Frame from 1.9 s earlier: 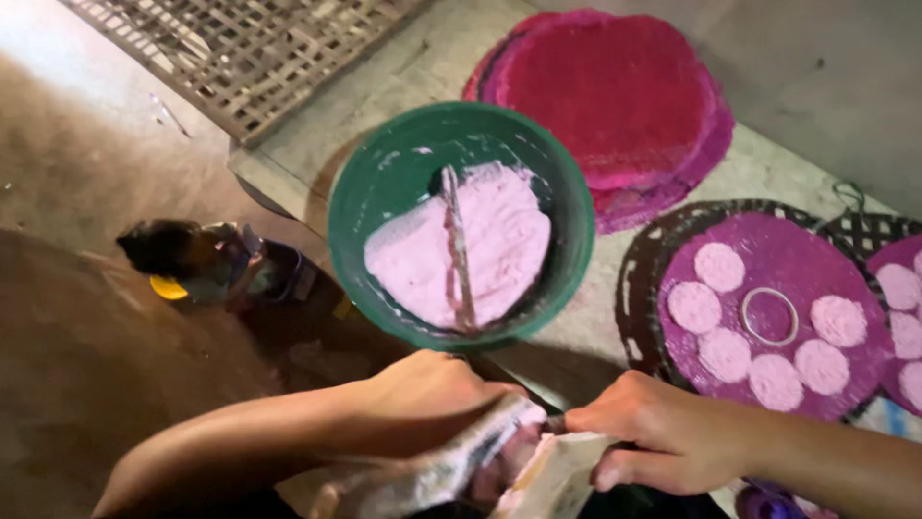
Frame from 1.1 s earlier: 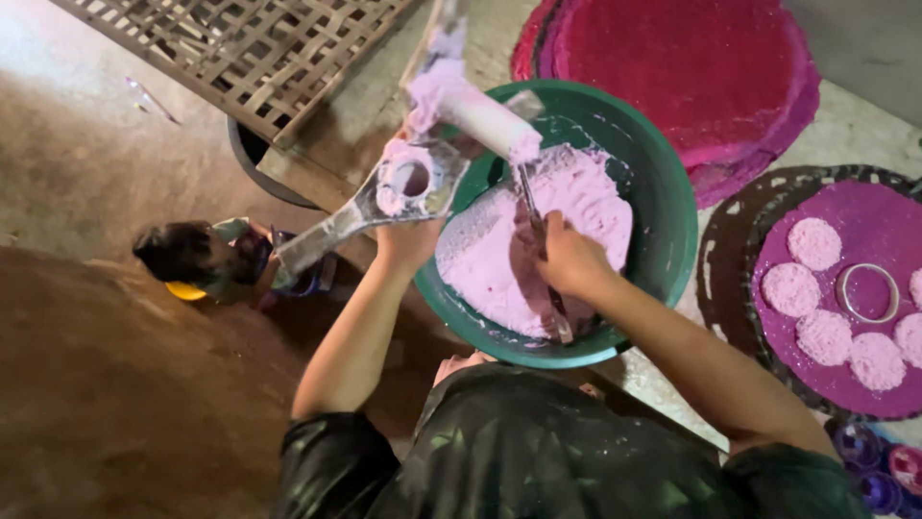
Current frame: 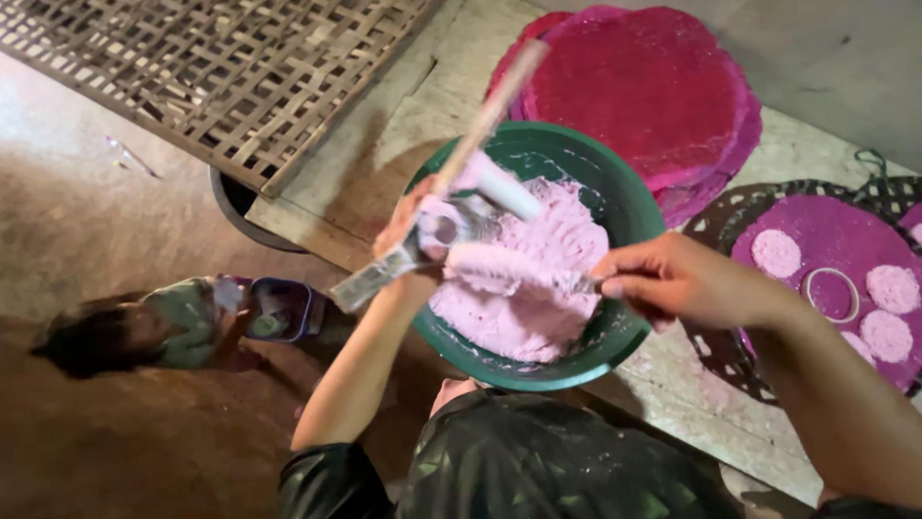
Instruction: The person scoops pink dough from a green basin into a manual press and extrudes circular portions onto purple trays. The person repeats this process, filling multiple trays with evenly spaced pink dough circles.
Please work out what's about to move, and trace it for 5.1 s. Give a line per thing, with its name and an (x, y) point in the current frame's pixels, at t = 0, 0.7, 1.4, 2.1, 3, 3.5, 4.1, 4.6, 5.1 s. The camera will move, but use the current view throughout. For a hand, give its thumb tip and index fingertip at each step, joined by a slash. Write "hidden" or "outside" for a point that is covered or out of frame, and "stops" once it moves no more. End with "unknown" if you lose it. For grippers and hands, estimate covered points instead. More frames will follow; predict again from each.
manual dough press: (449, 209) (475, 225) (501, 230) (524, 241) (471, 177) (478, 168) (727, 298) outside outside
long flat spatula: (555, 278) (700, 270) (689, 274) (640, 283) (511, 238) (520, 247) (504, 239) stops
left hand: (449, 201)/(433, 173) (477, 256)/(455, 188) (511, 248)/(508, 215) (531, 264)/(538, 217) (465, 192)/(456, 156) (471, 188)/(473, 139) (647, 358)/(674, 330) outside outside
right hand: (607, 288)/(593, 294) (644, 287)/(627, 271) (636, 278)/(627, 264) (567, 290)/(558, 269) (535, 280)/(523, 234) (537, 272)/(532, 236) (828, 283)/(738, 206) outside outside

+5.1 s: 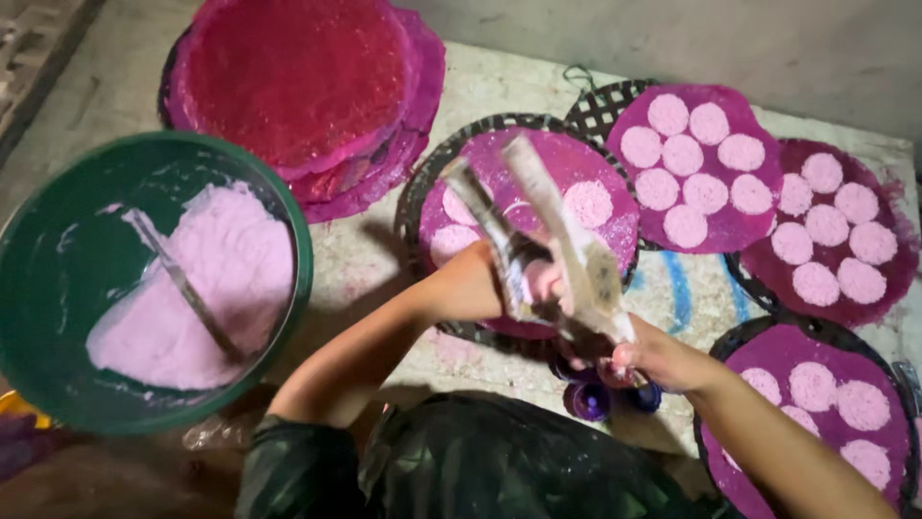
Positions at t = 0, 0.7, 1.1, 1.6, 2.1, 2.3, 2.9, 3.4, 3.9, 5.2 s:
manual dough press: (562, 267) (544, 248) (525, 220) (509, 217) (493, 195) (495, 205) (508, 196) (590, 192) (672, 245) (554, 176)
metal ring mold: (537, 239) (537, 239) (537, 239) (537, 239) (537, 239) (537, 239) (537, 239) (494, 238) (500, 237) (518, 203)
left hand: (538, 304)/(544, 272) (442, 168)/(487, 149) (423, 128)/(450, 132) (424, 145)/(435, 147) (409, 107)/(425, 117) (407, 125)/(427, 133) (426, 116)/(439, 121) (472, 224)/(477, 195) (508, 262)/(489, 192) (478, 94)/(492, 114)
right hand: (620, 350)/(572, 323) (602, 286)/(552, 296) (584, 233)/(573, 289) (546, 231)/(553, 277) (529, 221)/(535, 253) (531, 230)/(531, 266) (544, 216)/(547, 248) (613, 258)/(577, 240) (683, 327)/(631, 290) (598, 186)/(599, 240)

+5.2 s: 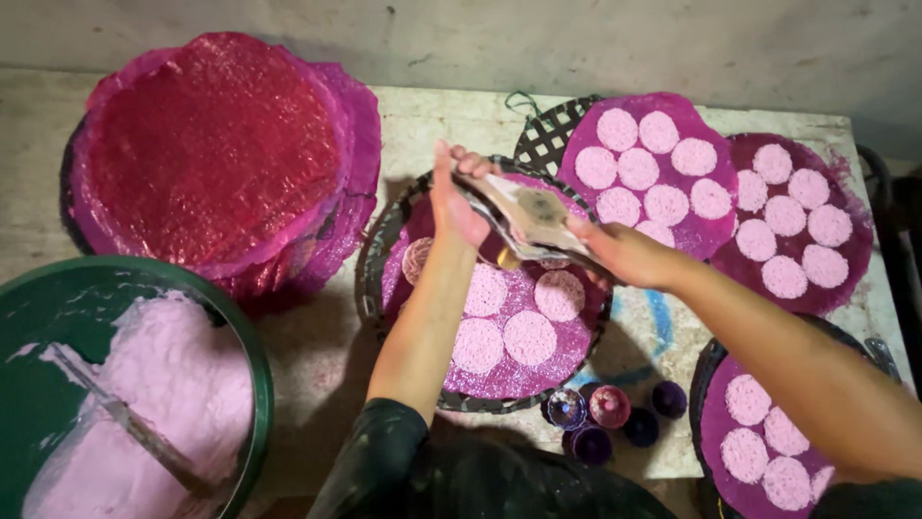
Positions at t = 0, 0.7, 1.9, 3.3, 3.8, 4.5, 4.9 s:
manual dough press: (530, 216) (510, 204) (652, 233) (493, 470) outside outside outside
metal ring mold: (501, 245) (501, 245) (496, 231) (483, 250) stops
left hand: (439, 144)/(457, 161) (426, 143)/(437, 162) (518, 245)/(512, 230) outside/(560, 478) outside outside outside
right hand: (577, 221)/(586, 271) (547, 212)/(563, 239) (699, 314)/(638, 299) outside/(604, 451) outside outside outside

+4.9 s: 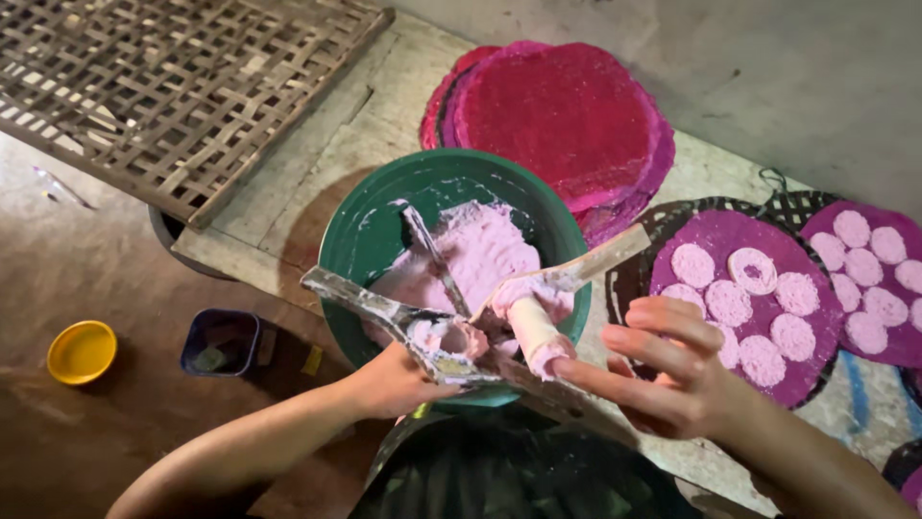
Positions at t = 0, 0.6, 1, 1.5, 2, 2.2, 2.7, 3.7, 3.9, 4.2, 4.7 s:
manual dough press: (483, 339) (368, 269) (351, 265) (351, 259) (309, 230) (369, 228) (446, 284) (447, 278) (379, 232) (385, 206) (394, 200)
long flat spatula: (435, 259) (435, 259) (504, 244) (466, 261) (477, 284) (529, 256) (559, 300) (551, 310) (590, 291) (459, 292) (459, 287)
left hand: (461, 391)/(480, 348) (395, 302)/(367, 257) (382, 287)/(367, 269) (387, 280)/(376, 264) (352, 252)/(331, 227) (394, 238)/(365, 192) (462, 316)/(441, 264) (457, 304)/(449, 247) (396, 251)/(377, 209) (388, 224)/(362, 171) (412, 217)/(389, 174)
right hand: (591, 363)/(564, 369) (509, 287)/(505, 258) (522, 254)/(513, 243) (487, 268)/(487, 269) (516, 294)/(492, 284) (572, 271)/(547, 258) (516, 317)/(500, 299) (497, 320)/(495, 305) (560, 304)/(540, 273) (479, 315)/(464, 272) (478, 307)/(467, 273)

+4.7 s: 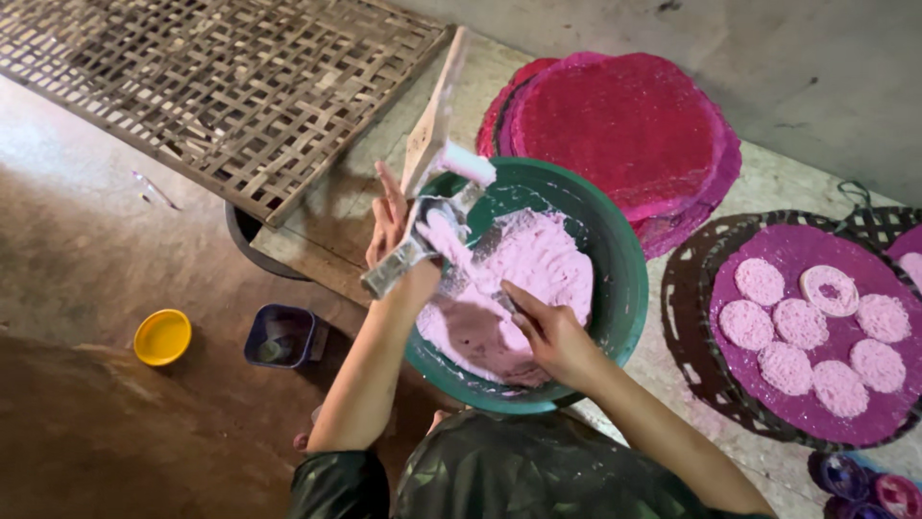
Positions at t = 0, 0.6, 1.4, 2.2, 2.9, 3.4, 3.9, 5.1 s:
manual dough press: (432, 209) (649, 301) outside outside outside outside outside (869, 222)
long flat spatula: (497, 296) (478, 301) stops
metal ring mold: (830, 290) (830, 290) (830, 290) (830, 290) (830, 290) (842, 282) (827, 253) (812, 240)
left hand: (450, 226)/(428, 184) (590, 385)/(614, 353) outside/(905, 460) outside (876, 146)/(897, 148) (857, 308)/(846, 239) (821, 285)/(817, 211) (788, 137)/(807, 137)
right hand: (514, 316)/(504, 281) (763, 278)/(673, 205) outside outside outside/(918, 339) outside outside outside/(886, 292)

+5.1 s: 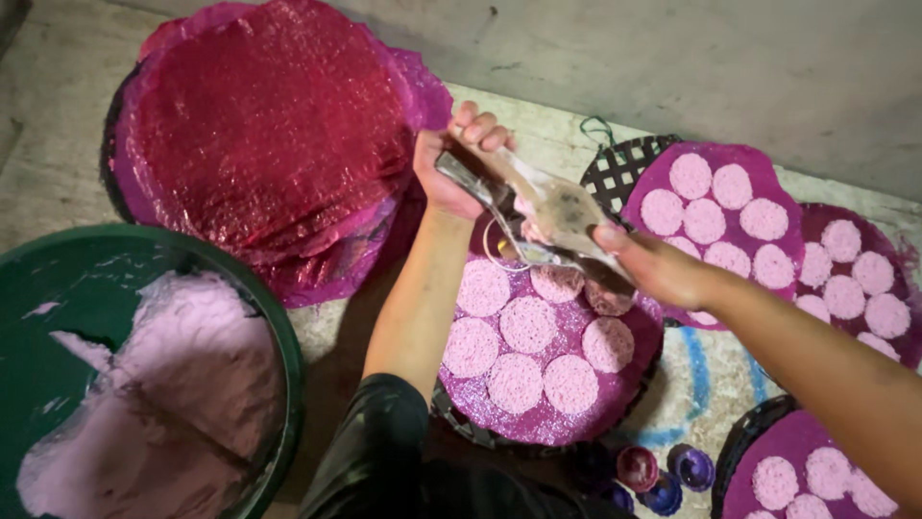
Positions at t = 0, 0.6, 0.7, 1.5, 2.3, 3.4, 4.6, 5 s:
manual dough press: (547, 216) (550, 205) (538, 199) (543, 205) (707, 290) (258, 210) (246, 200) (246, 200)
metal ring mold: (510, 242) (510, 242) (510, 242) (510, 242) (520, 242) (373, 437) (355, 428) (355, 428)
purple round sheet with dough circles: (540, 329) (540, 329) (540, 329) (540, 329) (540, 329) (540, 329) (508, 324) (517, 326)
left hand: (441, 127)/(460, 125) (449, 123)/(467, 129) (439, 110)/(459, 119) (453, 123)/(466, 127) (516, 274)/(512, 206) (384, 469)/(353, 419) (404, 288)/(401, 277) (402, 315)/(414, 292)
right hand: (600, 232)/(590, 273) (592, 225)/(594, 252) (581, 224)/(575, 231) (584, 218)/(585, 257) (721, 381)/(668, 323) (313, 299)/(327, 249) (626, 310)/(638, 300) (623, 304)/(633, 299)

